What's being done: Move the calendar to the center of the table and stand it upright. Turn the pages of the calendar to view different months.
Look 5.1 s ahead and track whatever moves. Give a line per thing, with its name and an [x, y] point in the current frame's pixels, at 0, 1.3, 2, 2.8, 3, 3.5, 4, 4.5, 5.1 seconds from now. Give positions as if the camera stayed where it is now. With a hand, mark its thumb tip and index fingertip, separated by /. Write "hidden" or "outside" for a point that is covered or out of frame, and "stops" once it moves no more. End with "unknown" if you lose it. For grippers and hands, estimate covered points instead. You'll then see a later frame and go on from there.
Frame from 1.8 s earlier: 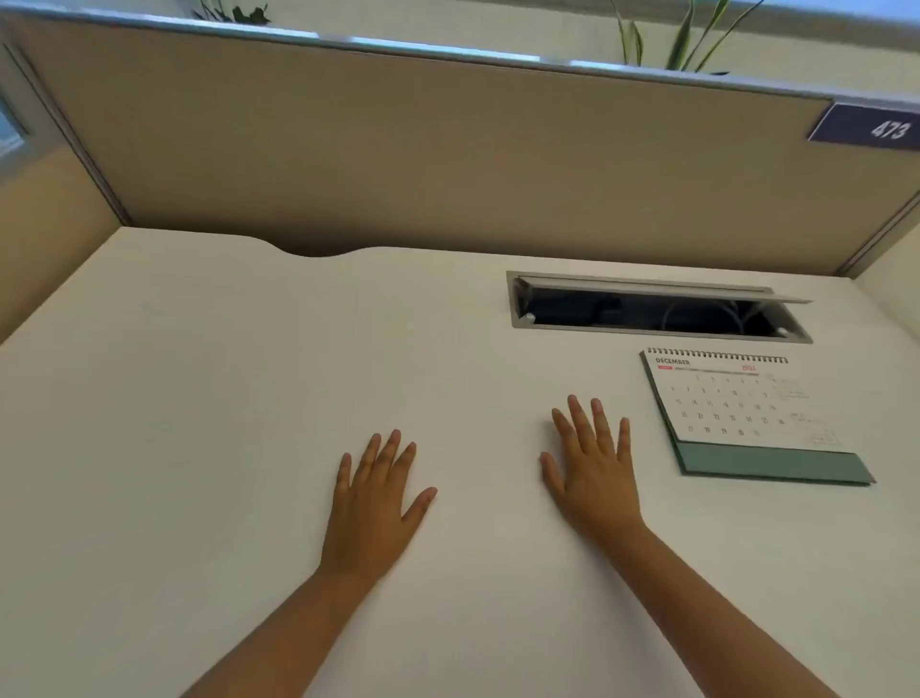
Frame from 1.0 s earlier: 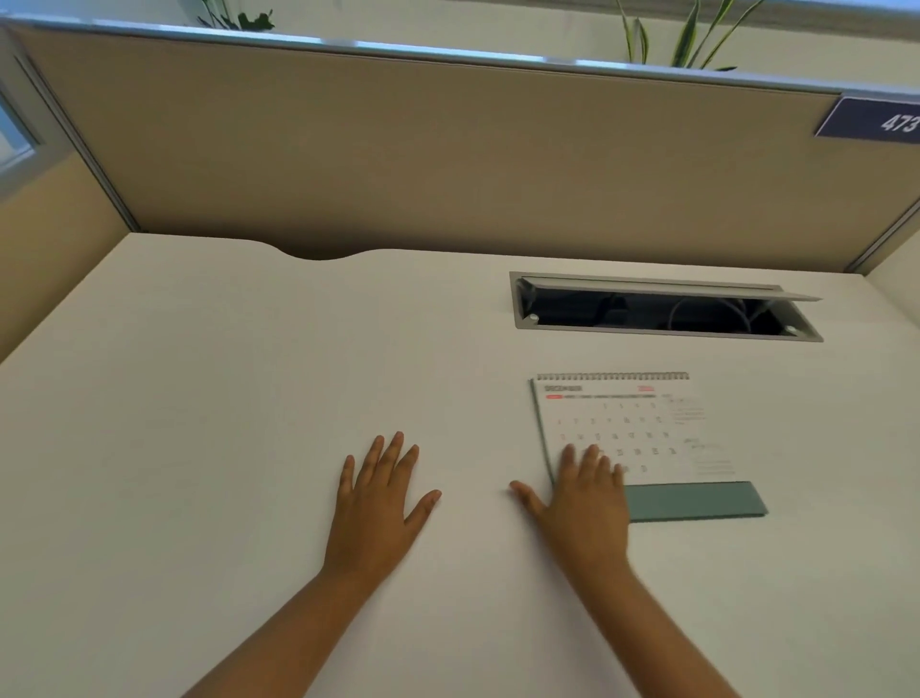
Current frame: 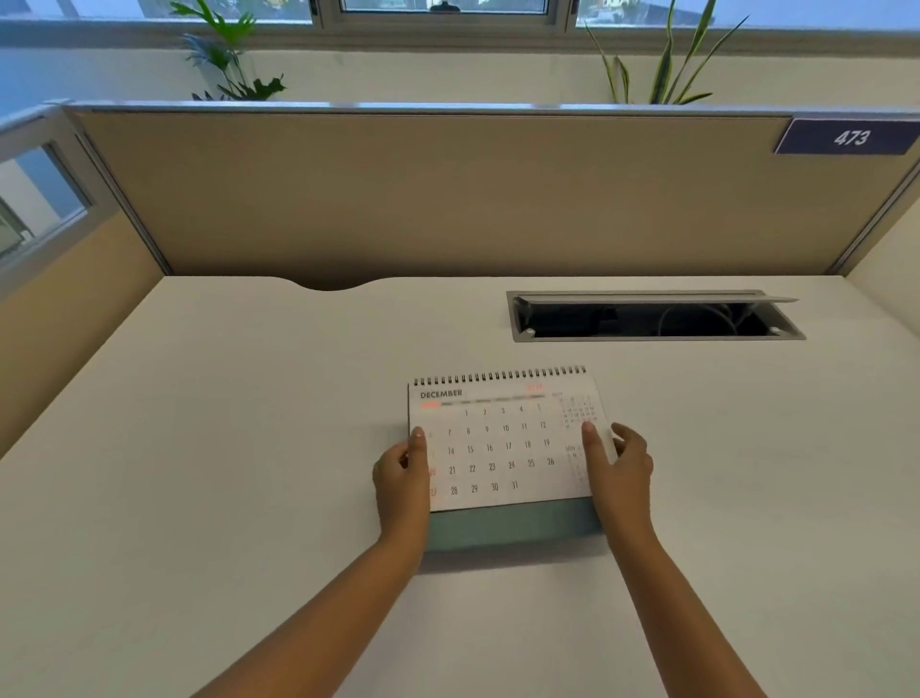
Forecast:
spiral-bound desk calendar: [507, 458] [497, 443] [498, 445] [495, 446] [494, 447] [494, 444] [496, 443] [498, 448] [488, 448]
left hand: [414, 427]/[435, 449] [392, 501]/[421, 470] [386, 508]/[409, 470] unknown
right hand: [586, 423]/[613, 419] [559, 490]/[592, 456] [592, 496]/[595, 511] unknown

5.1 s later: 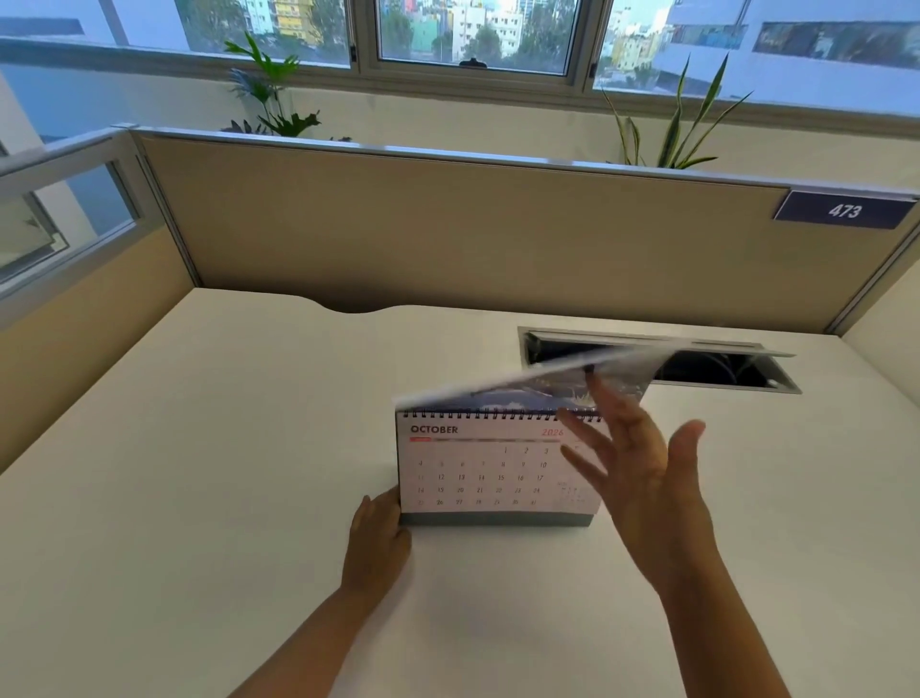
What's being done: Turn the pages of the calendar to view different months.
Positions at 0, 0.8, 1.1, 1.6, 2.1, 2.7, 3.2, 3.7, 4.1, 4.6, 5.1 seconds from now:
left hand: [391, 533]/[411, 500] [389, 528]/[411, 484] [389, 527]/[409, 486] [399, 523]/[413, 494] [392, 534]/[411, 498] [390, 527]/[413, 482] [391, 525]/[408, 481] [389, 528]/[407, 485] [407, 519]/[416, 494] [391, 528]/[410, 485] [392, 528]/[411, 485]
right hand: [686, 420]/[584, 381] [631, 469]/[643, 438] [620, 503]/[602, 485] [635, 520]/[592, 519] [674, 412]/[614, 377] [602, 424]/[623, 389] [580, 544]/[611, 509] [576, 536]/[600, 501] [635, 521]/[603, 526] [571, 404]/[559, 364] [604, 491]/[644, 452]

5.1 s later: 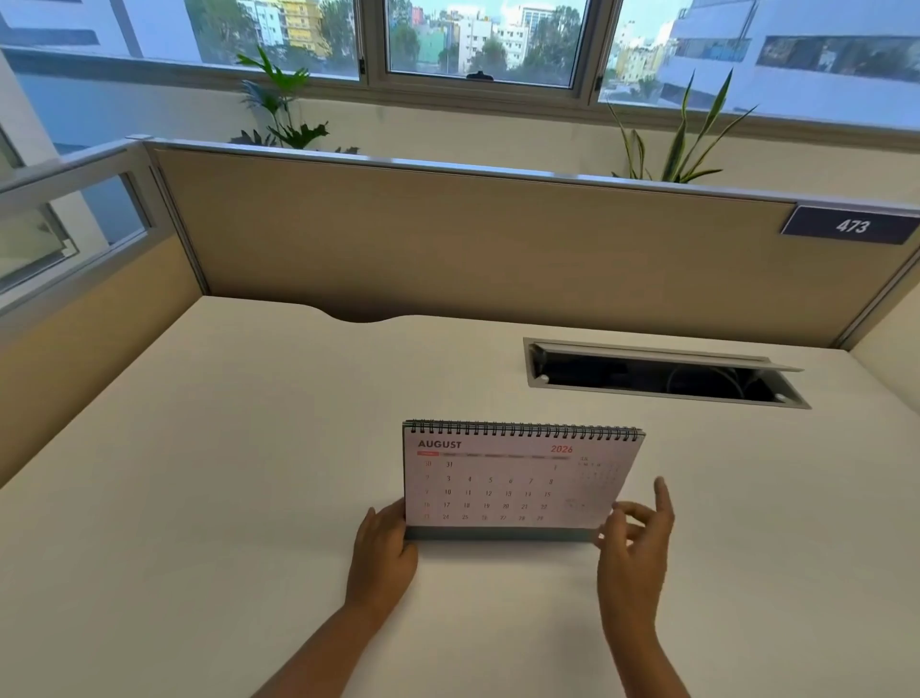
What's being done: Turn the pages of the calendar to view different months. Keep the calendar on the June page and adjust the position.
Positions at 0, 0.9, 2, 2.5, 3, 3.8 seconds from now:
spiral-bound desk calendar: [515, 482] [517, 483] [515, 482] [509, 479] [494, 460] [494, 462]
left hand: [396, 541]/[416, 498] [398, 540]/[412, 496] [398, 542]/[419, 498] [393, 527]/[408, 492] [385, 506]/[394, 464] [356, 531]/[362, 511]
right hand: [613, 508]/[653, 469] [608, 568]/[604, 541] [623, 467]/[648, 435] [605, 499]/[573, 505] [590, 480]/[559, 484] [572, 543]/[606, 511]

